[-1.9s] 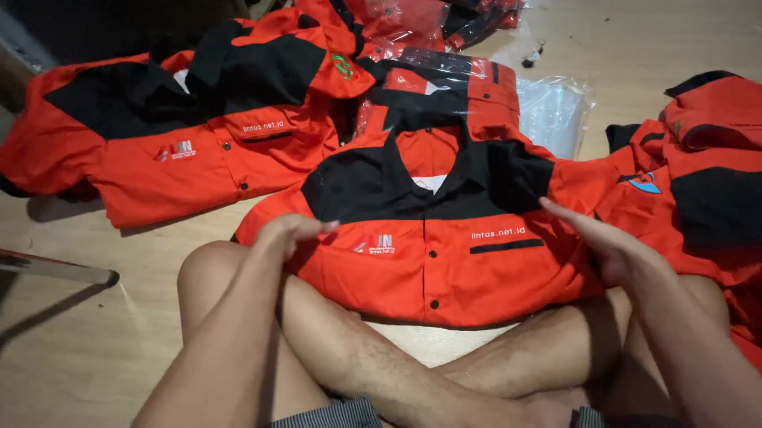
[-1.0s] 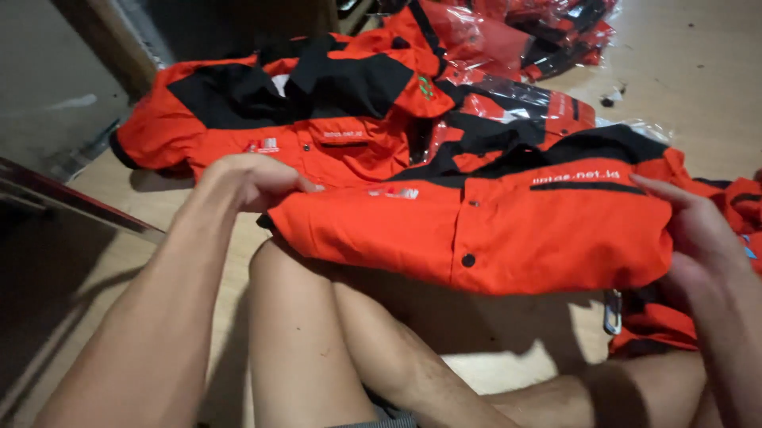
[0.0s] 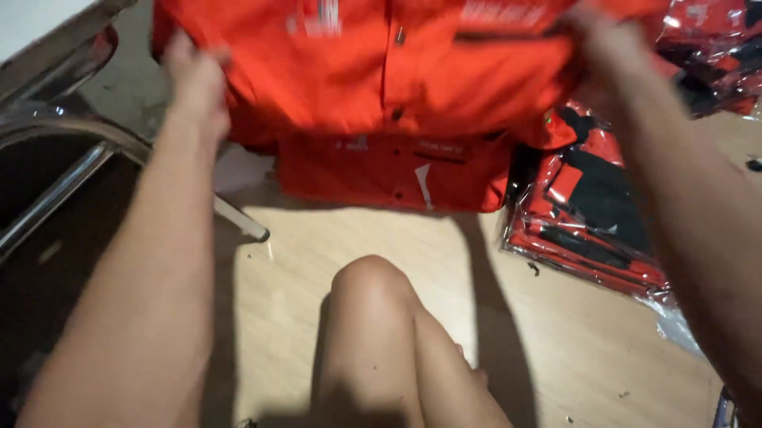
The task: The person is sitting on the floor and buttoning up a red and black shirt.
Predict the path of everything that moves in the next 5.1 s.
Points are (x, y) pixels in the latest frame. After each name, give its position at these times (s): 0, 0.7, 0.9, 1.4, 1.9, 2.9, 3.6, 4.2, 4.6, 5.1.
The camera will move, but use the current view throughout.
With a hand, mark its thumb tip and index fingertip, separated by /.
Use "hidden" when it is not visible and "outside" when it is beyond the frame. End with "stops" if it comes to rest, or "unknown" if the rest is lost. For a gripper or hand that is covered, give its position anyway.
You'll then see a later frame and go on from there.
red and black shirt with chest logos: (399, 48) (386, 119) (390, 119) (396, 126) stops
left hand: (232, 57)/(218, 27) (330, 184)/(312, 189) (310, 167)/(302, 174) (390, 176)/(369, 167) (672, 327)/(661, 315) outside outside outside outside (698, 224)/(725, 222)
right hand: (552, 22)/(562, 16) (496, 157)/(509, 120) (515, 169)/(509, 152) (493, 203)/(498, 168) (713, 351)/(728, 316) outside outside outside outside outside

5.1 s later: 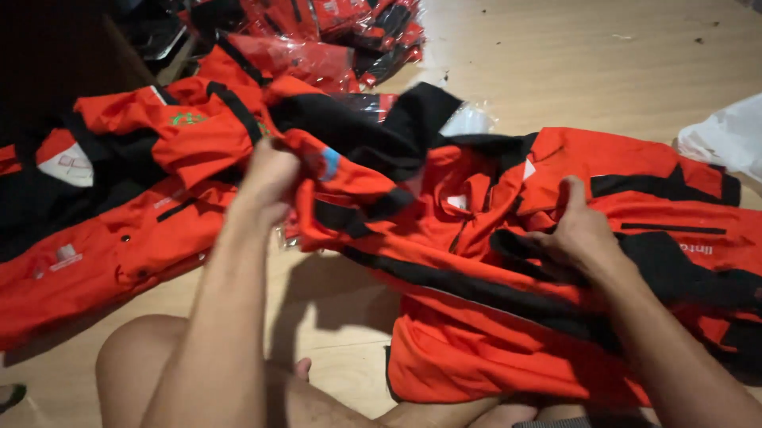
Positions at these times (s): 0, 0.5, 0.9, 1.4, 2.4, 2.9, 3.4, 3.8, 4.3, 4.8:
red and black shirt with black hem: (441, 238) (378, 238) (373, 260) (357, 262) (364, 203) (357, 202) (363, 194) (362, 194) (356, 201) (343, 211)
crumpled red and black shirt: (661, 220) (661, 220) (661, 220) (661, 220) (661, 220) (596, 222) (616, 233) (613, 224) (603, 218) (603, 218)
left hand: (314, 162)/(328, 151) (194, 181)/(194, 160) (329, 231)/(291, 179) (248, 198)/(278, 174) (355, 296)/(321, 259) (370, 293)/(335, 262) (403, 245)/(371, 209) (352, 289)/(352, 256) (301, 237)/(286, 228) (161, 169)/(138, 167)
right hand: (526, 236)/(566, 186) (589, 192)/(601, 181) (485, 165)/(480, 140) (459, 203)/(456, 202) (450, 257)/(456, 240) (543, 220)/(553, 221) (467, 250)/(481, 194) (534, 250)/(527, 219) (441, 249)/(478, 217) (582, 154)/(581, 147)

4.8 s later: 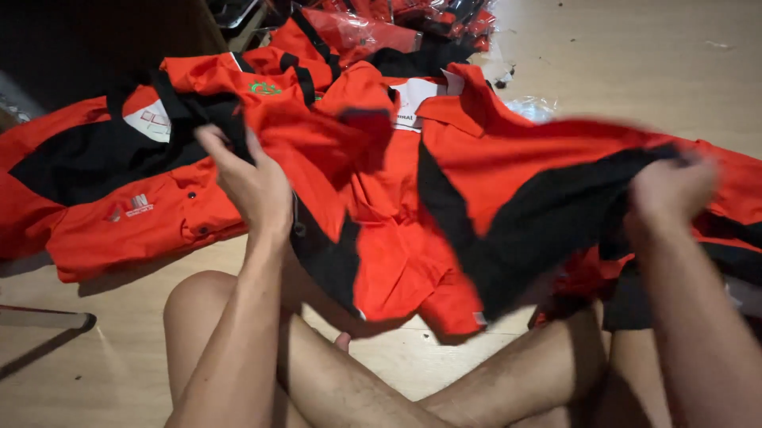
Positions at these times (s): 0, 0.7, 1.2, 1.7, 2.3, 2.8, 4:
red and black shirt with black hem: (417, 196) (411, 194) (408, 198) (410, 194) (414, 189) (409, 206) (413, 219)
left hand: (247, 133)/(227, 129) (345, 229)/(339, 217) (304, 204)/(274, 207) (266, 163)/(256, 170) (393, 314)/(407, 296) (403, 295)/(397, 293) (368, 305)/(339, 290)
right hand: (671, 169)/(670, 162) (492, 216)/(496, 211) (528, 206)/(532, 207) (567, 181)/(574, 178) (447, 309)/(448, 285) (436, 304)/(437, 302) (447, 289)/(446, 285)

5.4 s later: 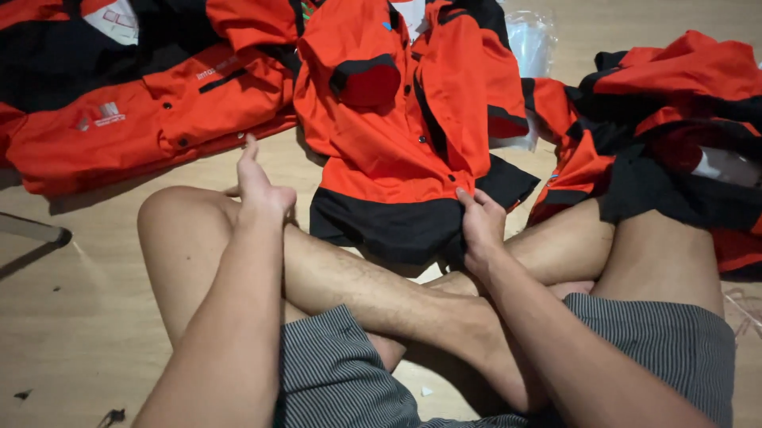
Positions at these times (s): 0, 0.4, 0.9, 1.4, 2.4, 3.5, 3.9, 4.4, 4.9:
left hand: (246, 130)/(226, 197) (403, 180)/(406, 176) (418, 192)/(411, 185) (416, 205)/(414, 192) (414, 197)/(416, 195) (425, 193)/(423, 186) stops
right hand: (457, 188)/(460, 186) (432, 192)/(438, 187) (424, 193)/(427, 184) (421, 197)/(424, 190) (427, 196)/(431, 193) (427, 195)/(433, 189) (428, 196)/(434, 185) (426, 194)/(433, 182) (433, 194)/(435, 185)

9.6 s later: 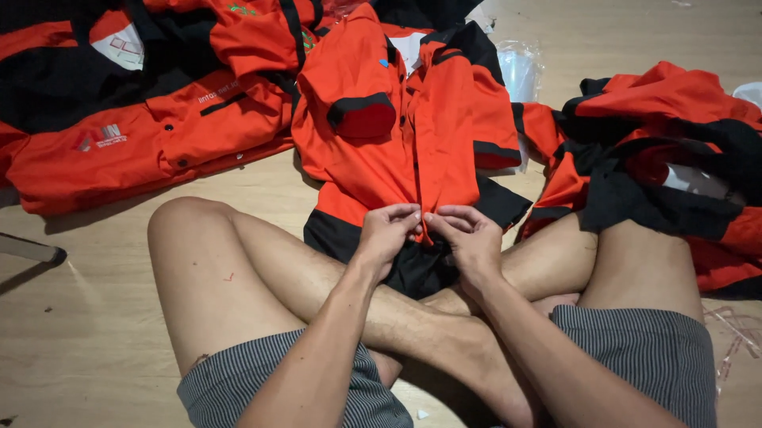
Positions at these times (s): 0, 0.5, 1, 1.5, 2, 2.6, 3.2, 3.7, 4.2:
right hand: (424, 217)/(439, 209) (426, 214)/(439, 204) (422, 217)/(433, 214) (425, 206)/(432, 199) (420, 207)/(432, 197) (417, 215)/(428, 203) (429, 211)/(431, 204) (425, 215)/(426, 209) (419, 218)/(421, 213)

